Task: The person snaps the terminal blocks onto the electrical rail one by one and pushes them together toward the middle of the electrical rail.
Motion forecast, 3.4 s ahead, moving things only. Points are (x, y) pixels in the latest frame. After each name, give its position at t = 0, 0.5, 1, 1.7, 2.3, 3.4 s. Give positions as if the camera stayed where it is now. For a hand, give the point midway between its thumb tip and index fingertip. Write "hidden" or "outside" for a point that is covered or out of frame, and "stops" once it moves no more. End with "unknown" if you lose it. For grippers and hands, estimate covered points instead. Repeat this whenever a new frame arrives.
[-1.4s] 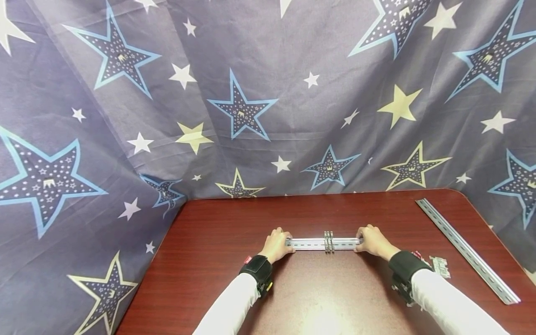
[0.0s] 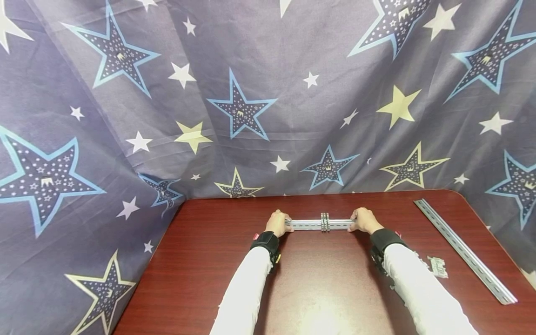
left hand: (282, 226) (283, 224) (281, 222) (281, 216) (280, 218) (268, 236)

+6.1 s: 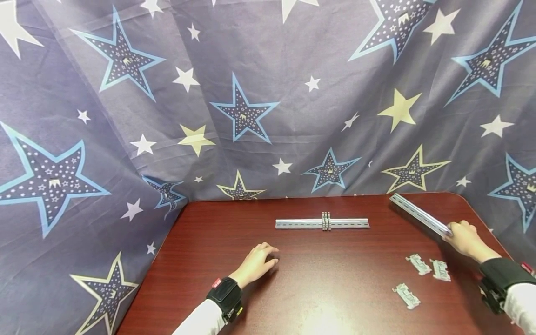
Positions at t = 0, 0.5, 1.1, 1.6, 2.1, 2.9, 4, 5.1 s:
long slotted metal rail: hidden (426, 224) (387, 227) (355, 238) (340, 249) (331, 258) (329, 260) (327, 261)
left hand: (268, 254) (268, 254) (264, 253) (263, 253) (262, 252) (263, 255) (270, 255) (279, 258)

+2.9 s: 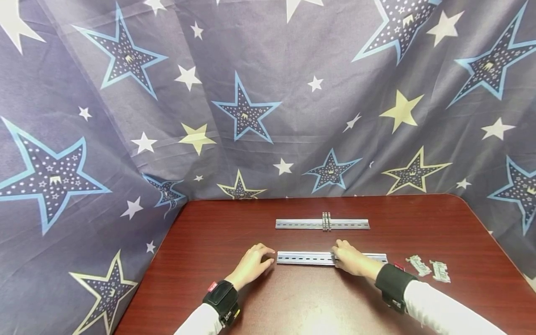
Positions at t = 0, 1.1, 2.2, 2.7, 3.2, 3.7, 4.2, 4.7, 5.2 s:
left hand: (264, 255) (270, 255) (279, 258) (280, 259) (279, 256) (278, 252) stops
right hand: (324, 258) (330, 259) (352, 262) (353, 262) (349, 259) (348, 255) (348, 250) (381, 245) (404, 258)

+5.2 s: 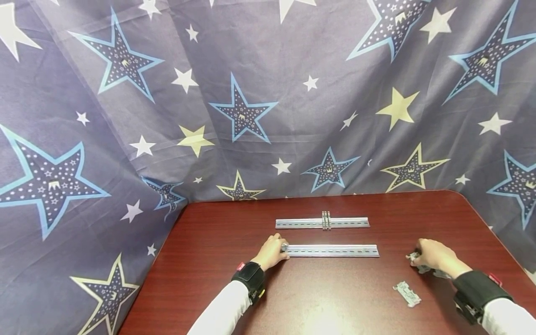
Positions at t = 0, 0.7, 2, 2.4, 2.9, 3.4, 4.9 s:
gray terminal block: (418, 262) (417, 260) (399, 252) (398, 252) (398, 252) (397, 251) (340, 242)
right hand: (403, 255) (403, 256) (384, 246) (384, 248) (385, 249) (385, 248) (332, 239)

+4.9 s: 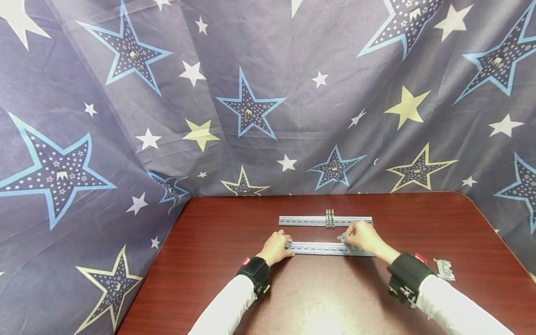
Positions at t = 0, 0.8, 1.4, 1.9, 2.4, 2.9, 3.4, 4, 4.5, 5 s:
gray terminal block: (346, 241) (324, 243) (314, 247) (309, 247) stops
right hand: (337, 237) (315, 240) (305, 242) (300, 243) (299, 241) (299, 241) (295, 239) (295, 237) (300, 238) (317, 238)

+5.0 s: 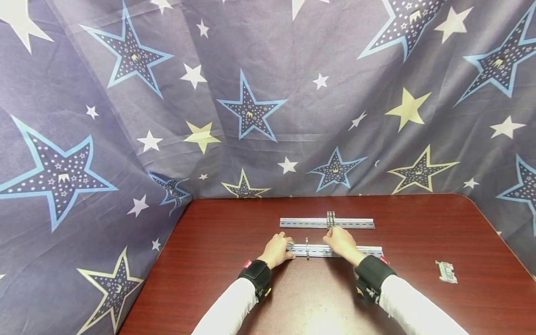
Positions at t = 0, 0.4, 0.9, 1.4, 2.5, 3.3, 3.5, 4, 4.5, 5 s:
right hand: (318, 240) (335, 236) (361, 237) (382, 250) (395, 280) (395, 289) (396, 288) (397, 290) (397, 284) (396, 286)

